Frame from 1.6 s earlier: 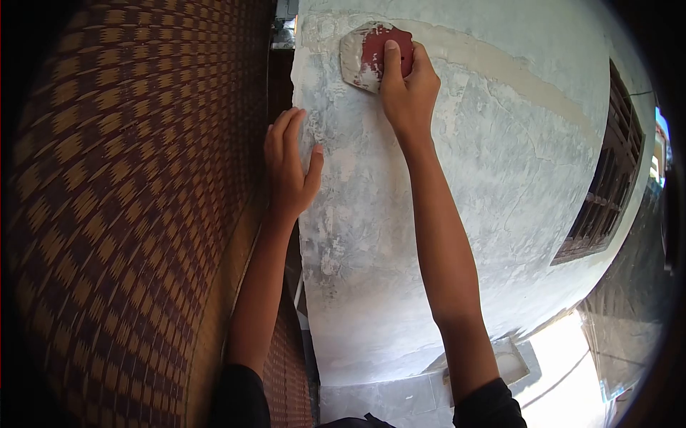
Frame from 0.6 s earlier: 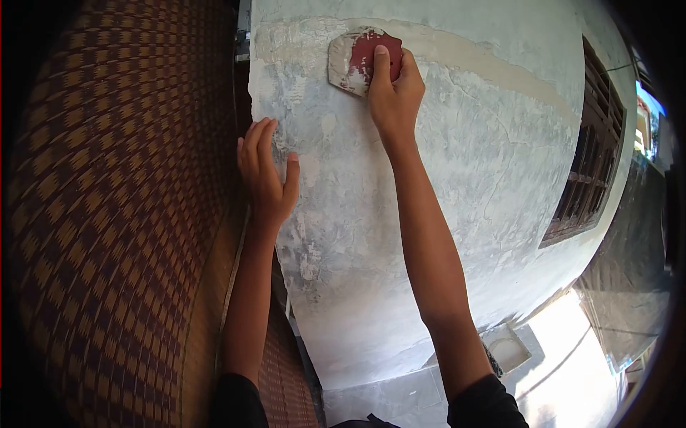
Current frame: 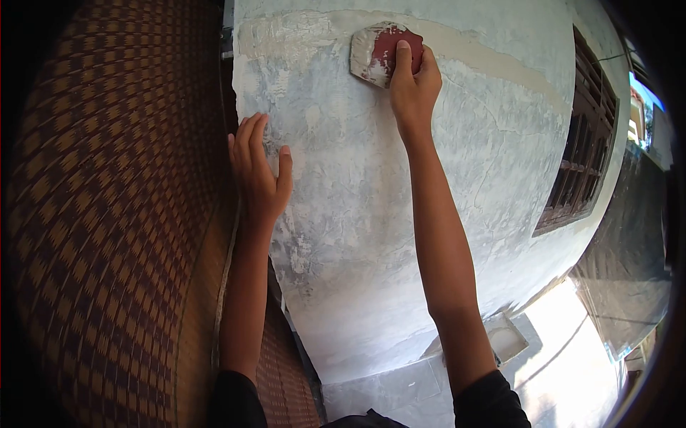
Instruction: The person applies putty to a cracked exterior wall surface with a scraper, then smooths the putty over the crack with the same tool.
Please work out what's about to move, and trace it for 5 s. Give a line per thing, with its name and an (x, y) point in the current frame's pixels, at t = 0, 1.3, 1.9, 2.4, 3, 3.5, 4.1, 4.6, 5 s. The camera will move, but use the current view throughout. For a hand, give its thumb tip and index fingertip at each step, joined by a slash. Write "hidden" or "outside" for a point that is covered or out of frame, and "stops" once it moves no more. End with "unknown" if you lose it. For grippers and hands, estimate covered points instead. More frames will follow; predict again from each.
red putty scraper: (386, 53) (573, 222) (568, 291) (543, 311) (504, 331) (493, 334) stops
left hand: (283, 148)/(266, 116) (511, 212)/(519, 205) (527, 267)/(531, 263) (517, 290)/(519, 288) (491, 320)/(492, 318) (482, 331)/(484, 327) stops
right hand: (407, 43)/(403, 48) (584, 219)/(579, 217) (575, 287)/(572, 288) (548, 307)/(546, 310) (506, 328)/(506, 330) (494, 333)/(494, 335) stops

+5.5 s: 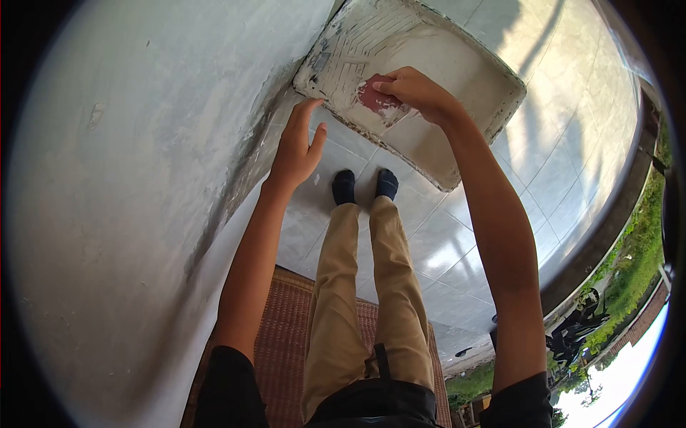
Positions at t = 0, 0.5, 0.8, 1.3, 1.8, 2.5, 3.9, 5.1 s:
red putty scraper: (379, 97) (393, 87) (436, 70) hidden hidden hidden hidden hidden
left hand: (322, 124)/(321, 99) (318, 120)/(316, 92) (263, 135)/(246, 66) unknown
right hand: (375, 85)/(377, 91) (400, 72)/(384, 77) (467, 59)/(424, 43) unknown

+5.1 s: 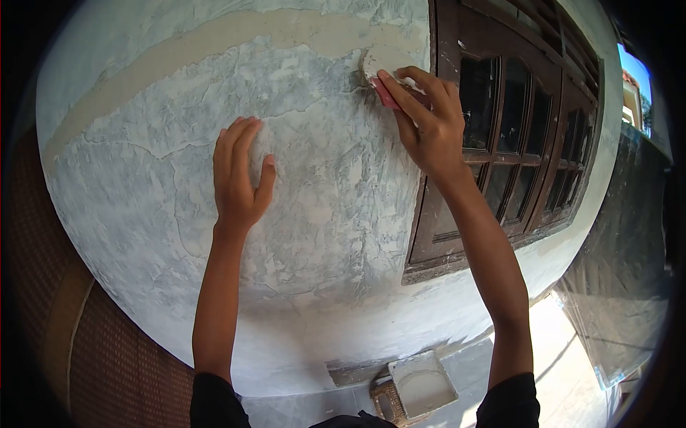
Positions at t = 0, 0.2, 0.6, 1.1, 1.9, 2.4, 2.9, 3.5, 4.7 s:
red putty scraper: (390, 89) (364, 98) (362, 114) (418, 67) (417, 69) (414, 70) (419, 68) (433, 70) (401, 67)
right hand: (393, 105)/(380, 79) (375, 111)/(360, 89) (377, 118)/(362, 104) (413, 71)/(418, 59) (419, 59)/(420, 59) (423, 59)/(425, 56) (434, 57)/(434, 55) (439, 61)/(439, 59) (406, 57)/(409, 55)

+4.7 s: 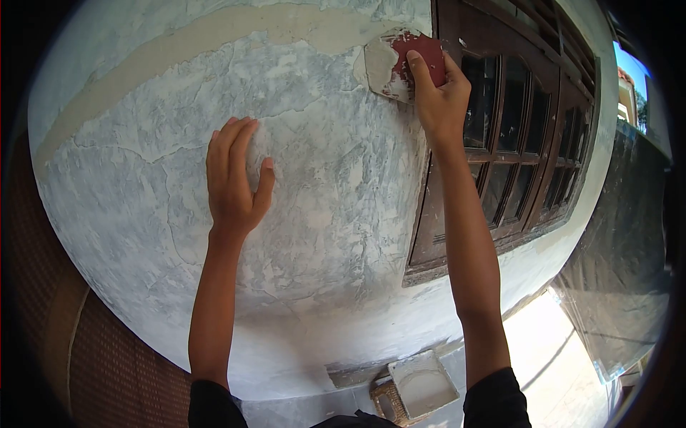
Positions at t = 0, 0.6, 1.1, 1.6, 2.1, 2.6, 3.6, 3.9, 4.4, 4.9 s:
red putty scraper: (404, 65) (411, 61) (410, 65) (408, 66) (406, 64) (425, 62) (442, 66) stops
right hand: (409, 55)/(411, 53) (419, 50)/(421, 49) (417, 55)/(420, 52) (417, 55)/(418, 51) (412, 52)/(412, 49) (429, 52)/(428, 49) (450, 57)/(446, 54) (455, 57)/(450, 53) (452, 60)/(447, 57) (456, 61)/(451, 59)

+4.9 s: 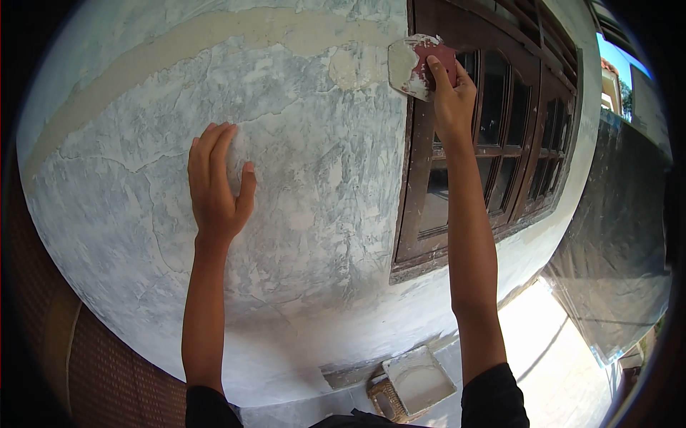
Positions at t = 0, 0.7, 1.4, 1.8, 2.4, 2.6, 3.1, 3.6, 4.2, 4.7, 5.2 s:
red putty scraper: (421, 66) (423, 68) (429, 71) (431, 74) (438, 80) (435, 80) (448, 86) (466, 281) (450, 360) (429, 377) (405, 373)
right hand: (433, 57)/(428, 56) (436, 60)/(431, 58) (437, 63)/(433, 61) (439, 68)/(435, 65) (446, 73)/(441, 72) (444, 72)/(441, 68) (458, 79)/(453, 76) (474, 276)/(472, 272) (456, 356)/(456, 356) (433, 373)/(435, 373) (403, 372)/(407, 372)

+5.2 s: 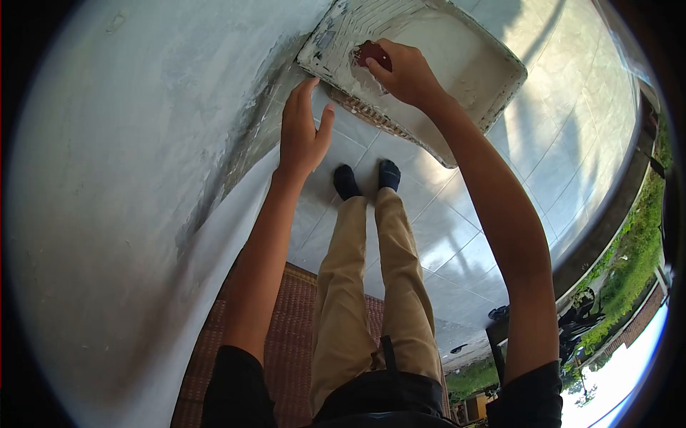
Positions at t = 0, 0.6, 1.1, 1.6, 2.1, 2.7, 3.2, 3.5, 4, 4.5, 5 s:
red putty scraper: (372, 61) (363, 62) (362, 59) (361, 58) (381, 62) (360, 63) (365, 62) (368, 64) (383, 60) (459, 5) hidden
right hand: (367, 63)/(375, 54) (357, 65)/(362, 56) (359, 60)/(361, 58) (357, 59)/(360, 58) (369, 52)/(366, 59) (357, 67)/(359, 59) (359, 61)/(360, 58) (358, 64)/(362, 64) (371, 47)/(366, 54) outside unknown

